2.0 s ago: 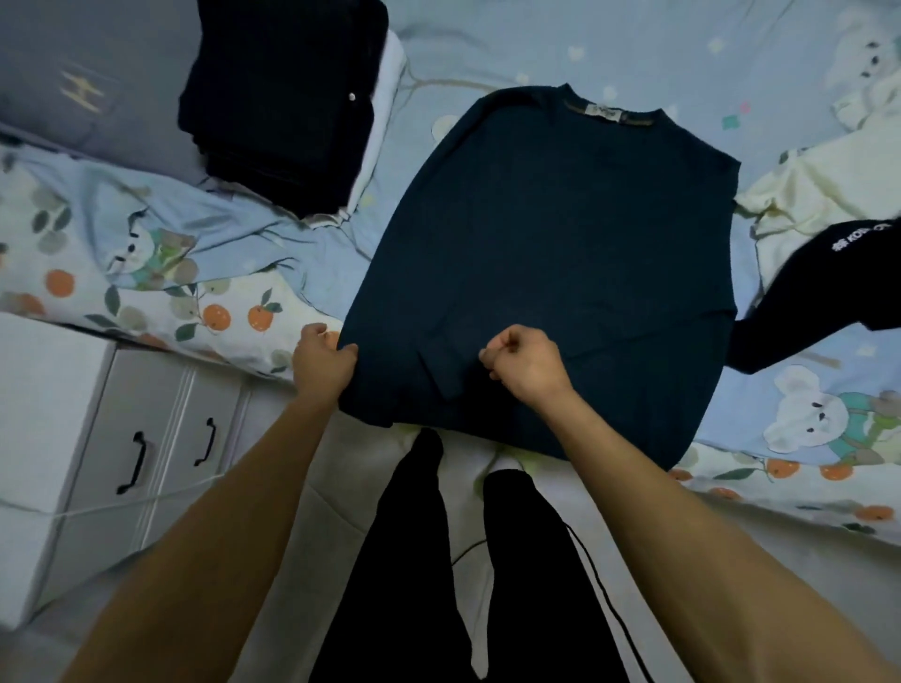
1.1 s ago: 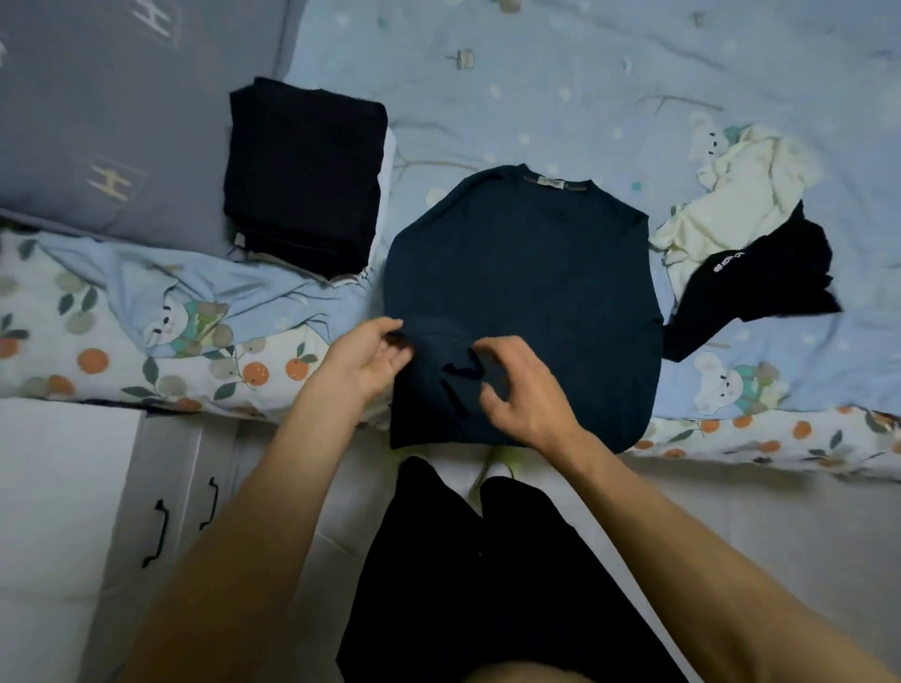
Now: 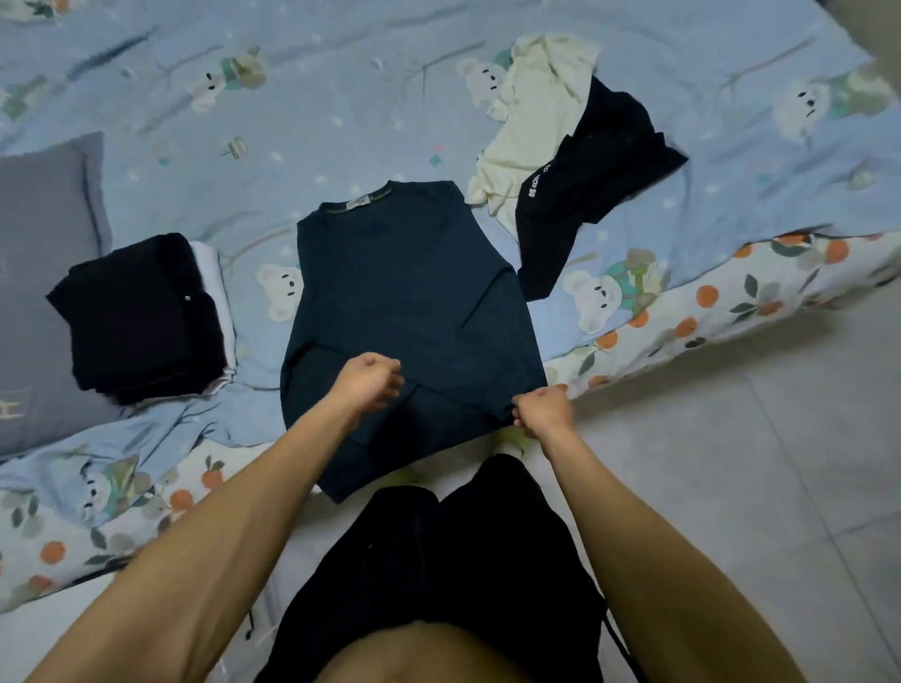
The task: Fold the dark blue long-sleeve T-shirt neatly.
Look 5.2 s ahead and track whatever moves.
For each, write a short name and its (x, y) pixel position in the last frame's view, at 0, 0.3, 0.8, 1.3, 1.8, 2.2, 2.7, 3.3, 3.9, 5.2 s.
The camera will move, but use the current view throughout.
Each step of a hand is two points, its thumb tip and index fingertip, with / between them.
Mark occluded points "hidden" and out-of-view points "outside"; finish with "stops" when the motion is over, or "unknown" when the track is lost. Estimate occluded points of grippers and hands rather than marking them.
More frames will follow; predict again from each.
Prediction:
dark blue long-sleeve T-shirt: (411, 327) (399, 315) (393, 320) (385, 318) (369, 308) (370, 302) (377, 305) (375, 315) (384, 365) (356, 290)
left hand: (397, 364)/(399, 369) (368, 381)/(371, 382) (298, 364)/(286, 345) (272, 350)/(273, 347) (271, 355)/(269, 326) (280, 353)/(287, 315) (269, 368)/(268, 352) (328, 460)/(323, 460) (322, 505)/(321, 503) (248, 261)/(250, 258)
right hand: (517, 401)/(518, 407) (491, 361)/(485, 366) (365, 295)/(366, 301) (318, 282)/(322, 272) (273, 240)/(276, 239) (284, 292)/(272, 273) (310, 310)/(301, 286) (367, 411)/(347, 392) (393, 513)/(381, 453) (372, 219)/(376, 224)

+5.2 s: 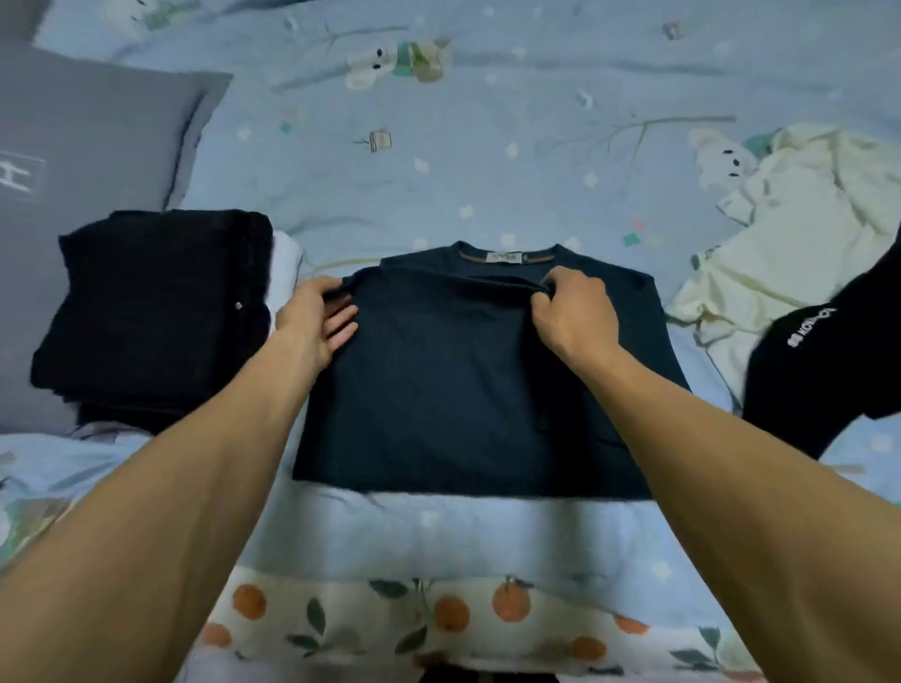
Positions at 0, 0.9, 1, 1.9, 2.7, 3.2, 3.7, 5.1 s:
dark blue long-sleeve T-shirt: (479, 383) (485, 346) (492, 346) (517, 331) (509, 344) (508, 579) (477, 454) (488, 468)
left hand: (344, 287)/(347, 283) (422, 289)/(402, 257) (461, 301)/(443, 269) (568, 374)/(548, 335) (416, 435)/(435, 408) (288, 380)/(317, 382) (456, 411)/(448, 370) (466, 400)/(497, 379)
right hand: (547, 294)/(546, 301) (515, 313)/(535, 276) (542, 359)/(551, 301) (662, 343)/(671, 323) (611, 422)/(593, 395) (733, 404)/(736, 383) (536, 414)/(549, 372) (529, 507)/(540, 510)

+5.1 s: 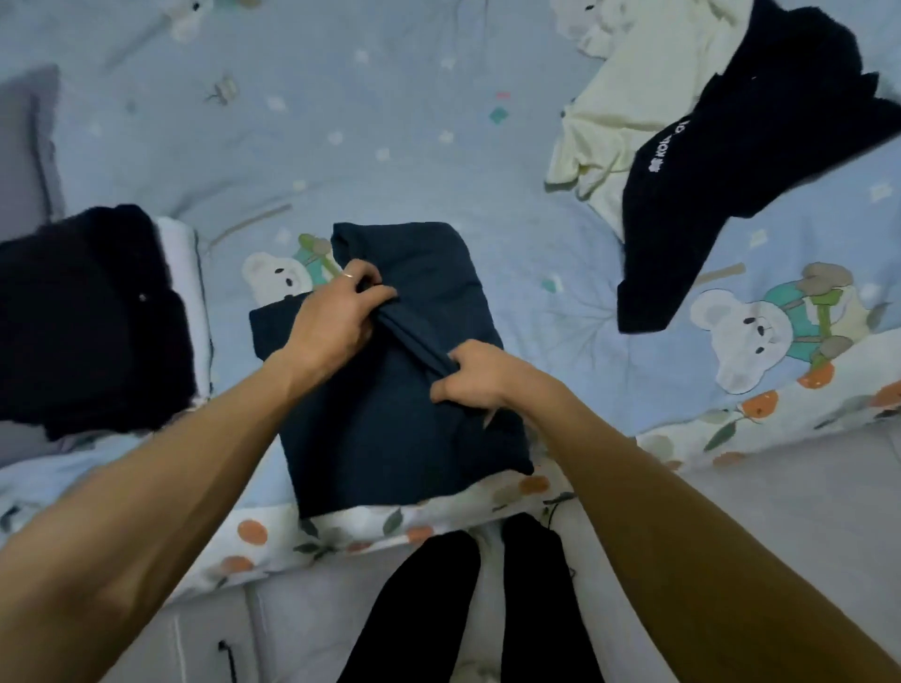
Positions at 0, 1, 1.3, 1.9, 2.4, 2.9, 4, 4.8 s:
dark blue long-sleeve T-shirt: (394, 373) (371, 385) (361, 397) (369, 390) (229, 416) outside (135, 334) (115, 326)
left hand: (366, 321)/(390, 294) (277, 454)/(303, 428) (321, 370)/(320, 329) (267, 350)/(251, 352) (96, 419)/(84, 409) outside (81, 287)/(52, 251) outside
right hand: (429, 393)/(443, 393) (364, 413)/(362, 367) (345, 353)/(337, 306) (372, 312)/(413, 287) (223, 348)/(251, 319) outside (100, 295)/(106, 237) (8, 279)/(27, 270)

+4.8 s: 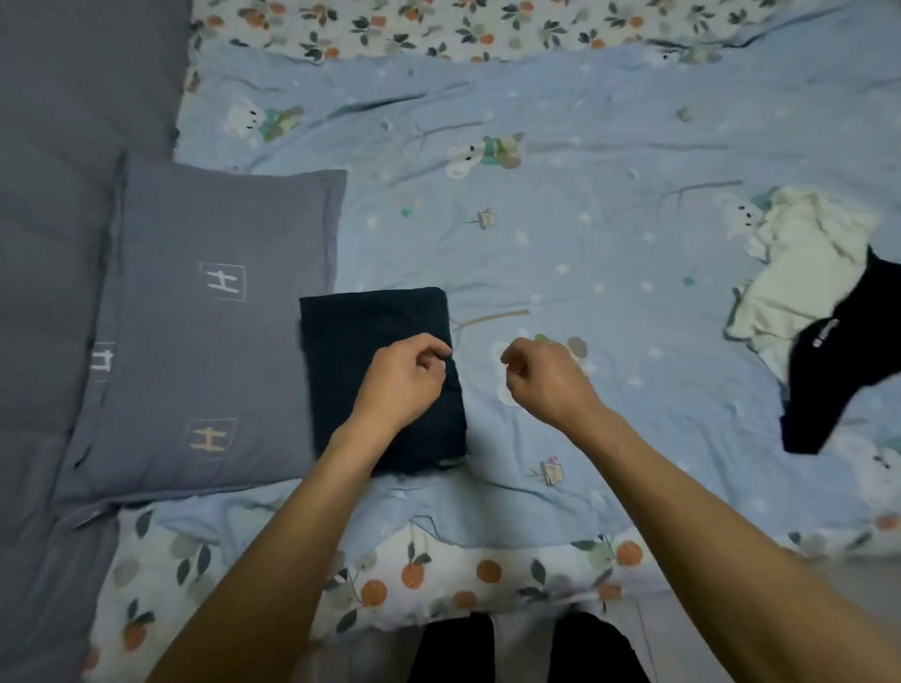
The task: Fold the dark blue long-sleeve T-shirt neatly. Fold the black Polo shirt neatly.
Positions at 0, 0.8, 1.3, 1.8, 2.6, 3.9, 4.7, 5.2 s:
black Polo shirt: (845, 345) (845, 345) (859, 337) outside (737, 521) outside outside outside
left hand: (433, 360)/(450, 354) (857, 439)/(864, 444) (866, 435)/(854, 418) outside outside unknown
right hand: (521, 366)/(505, 358) outside outside outside outside outside outside outside

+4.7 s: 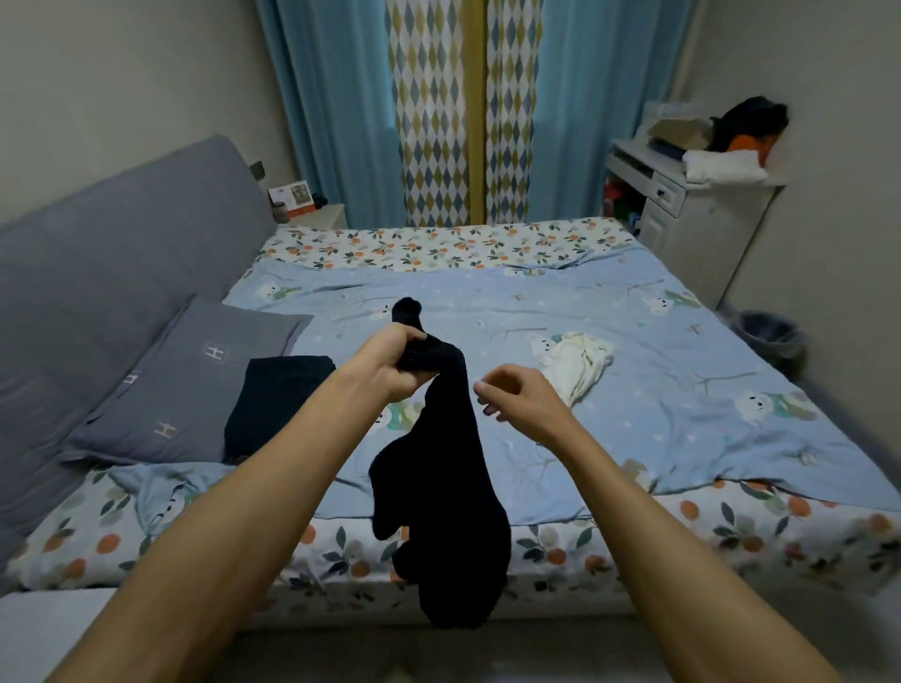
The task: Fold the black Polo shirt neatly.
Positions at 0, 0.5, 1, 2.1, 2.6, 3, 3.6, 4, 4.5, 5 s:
black Polo shirt: (443, 486) (464, 425) (458, 456) (442, 474) (471, 482) (441, 482) (423, 489) (413, 486) (432, 462) (422, 440)
left hand: (428, 343)/(432, 342) (414, 343)/(410, 344) (427, 363)/(439, 357) (397, 380)/(399, 379) (425, 396)/(433, 395) (424, 369)/(436, 384) (354, 407)/(356, 394) (364, 388)/(362, 401) (389, 389)/(374, 410) (370, 386)/(376, 374)
right hand: (476, 384)/(480, 392) (493, 364)/(485, 371) (466, 379)/(467, 374) (459, 347)/(456, 368) (478, 361)/(486, 381) (456, 408)/(462, 399) (453, 393)/(452, 393) (492, 430)/(490, 438) (501, 404)/(489, 394) (493, 377)/(494, 378)

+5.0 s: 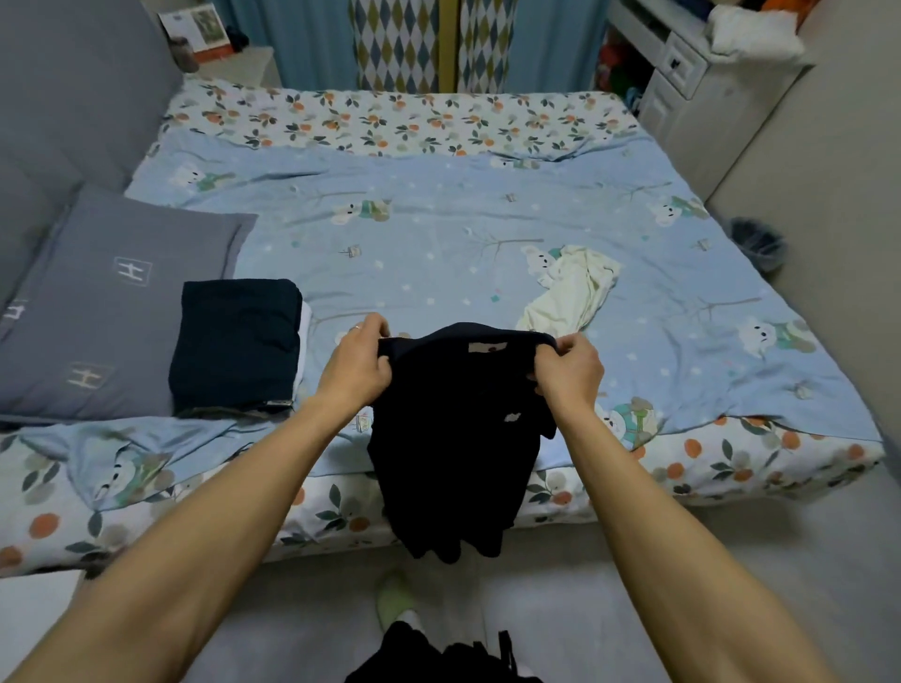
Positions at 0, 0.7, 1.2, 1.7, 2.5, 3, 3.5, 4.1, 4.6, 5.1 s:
black Polo shirt: (458, 437) (437, 425) (484, 485) (561, 628) (589, 640) (567, 615) (581, 627) (583, 652) outside (488, 531)
left hand: (375, 357)/(382, 340) (371, 359)/(381, 350) (407, 398)/(417, 407) (432, 486)/(442, 499) (404, 552)/(419, 550) (391, 522)/(414, 503) (402, 533)/(412, 544) (416, 557)/(417, 566) (379, 624)/(380, 634) (345, 435)/(347, 438)
right hand: (545, 351)/(546, 353) (513, 371)/(526, 384) (580, 430)/(553, 421) (668, 543)/(668, 554) (695, 489)/(699, 513) (724, 513)/(705, 501) (724, 490)/(709, 505) (733, 572)/(725, 552) (696, 590)/(682, 571) (591, 429)/(589, 426)

